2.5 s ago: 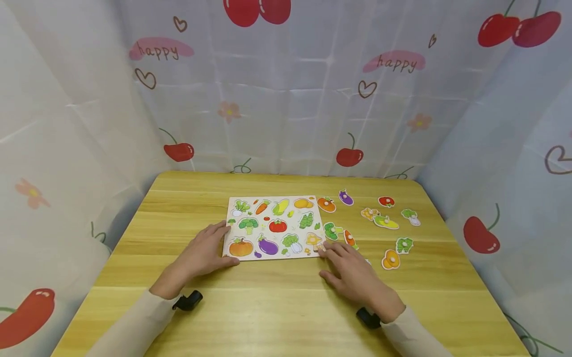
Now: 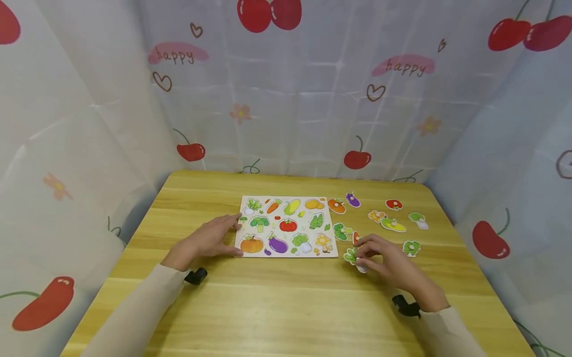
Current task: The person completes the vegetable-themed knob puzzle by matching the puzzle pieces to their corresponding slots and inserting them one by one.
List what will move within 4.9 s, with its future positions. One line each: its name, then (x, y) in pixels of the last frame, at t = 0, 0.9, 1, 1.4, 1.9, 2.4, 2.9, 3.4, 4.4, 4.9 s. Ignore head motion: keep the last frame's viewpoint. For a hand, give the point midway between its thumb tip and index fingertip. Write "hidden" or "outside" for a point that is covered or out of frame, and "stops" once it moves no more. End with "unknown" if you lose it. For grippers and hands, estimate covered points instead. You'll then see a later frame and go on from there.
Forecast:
white radish piece with green leaves: (356, 259) (321, 234) (317, 231) (293, 216) (284, 215) (282, 210) (262, 209) (253, 209) stops
right hand: (359, 262) (325, 236) (319, 232) (299, 216) (286, 216) (286, 211) (265, 209) (253, 209) (253, 209) (258, 212)

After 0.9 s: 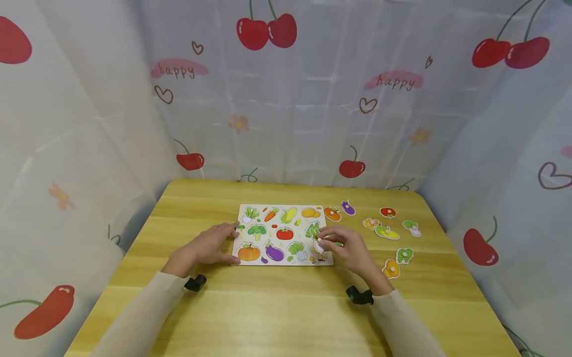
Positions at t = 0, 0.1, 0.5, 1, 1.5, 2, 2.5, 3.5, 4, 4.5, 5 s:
white radish piece with green leaves: (316, 240) (313, 238) (290, 223) (280, 222) (279, 217) (259, 216) (251, 216) stops
right hand: (321, 242) (315, 239) (295, 223) (283, 223) (283, 218) (262, 216) (250, 216) (251, 216) (255, 219) (266, 222) (280, 226)

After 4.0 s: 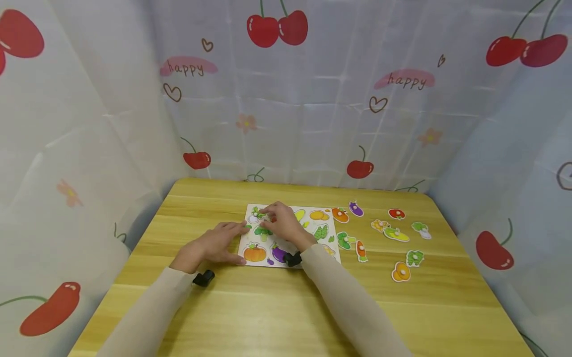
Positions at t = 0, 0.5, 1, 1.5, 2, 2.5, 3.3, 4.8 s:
orange carrot piece: (361, 251) (361, 251) (361, 251) (361, 251) hidden hidden (361, 250) (371, 239)
right hand: (263, 219) (274, 222) (288, 226) (305, 235) (324, 239) (345, 241) (363, 250) (371, 240)

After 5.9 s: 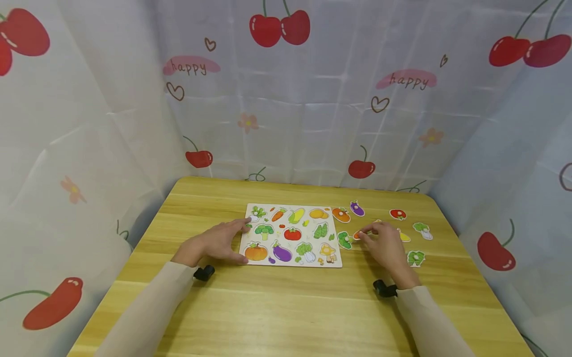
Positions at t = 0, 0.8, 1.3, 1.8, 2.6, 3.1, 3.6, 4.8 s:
orange carrot piece: (361, 234) (335, 226) (319, 224) (304, 218) (281, 216) stops
right hand: (362, 234) (335, 227) (320, 224) (304, 220) (284, 215) (280, 216) (278, 217) (289, 217)

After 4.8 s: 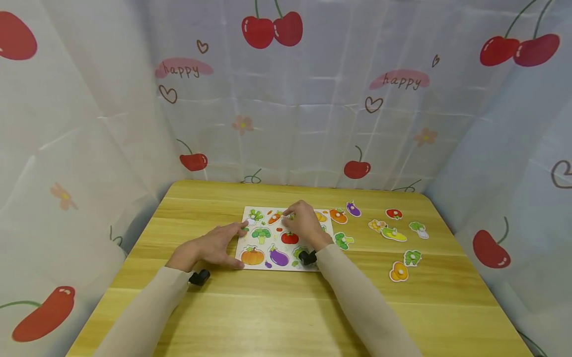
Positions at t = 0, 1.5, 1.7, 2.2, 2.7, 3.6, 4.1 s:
right hand: (285, 219) (368, 224) (378, 227) (390, 231) (395, 233) stops

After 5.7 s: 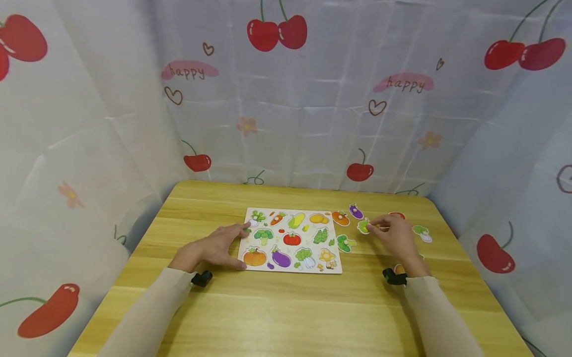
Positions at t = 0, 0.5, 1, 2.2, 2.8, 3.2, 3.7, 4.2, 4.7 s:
yellow corn piece: (367, 227) (344, 223) (319, 219) (295, 221) stops
right hand: (371, 226) (349, 223) (323, 220) (299, 219) stops

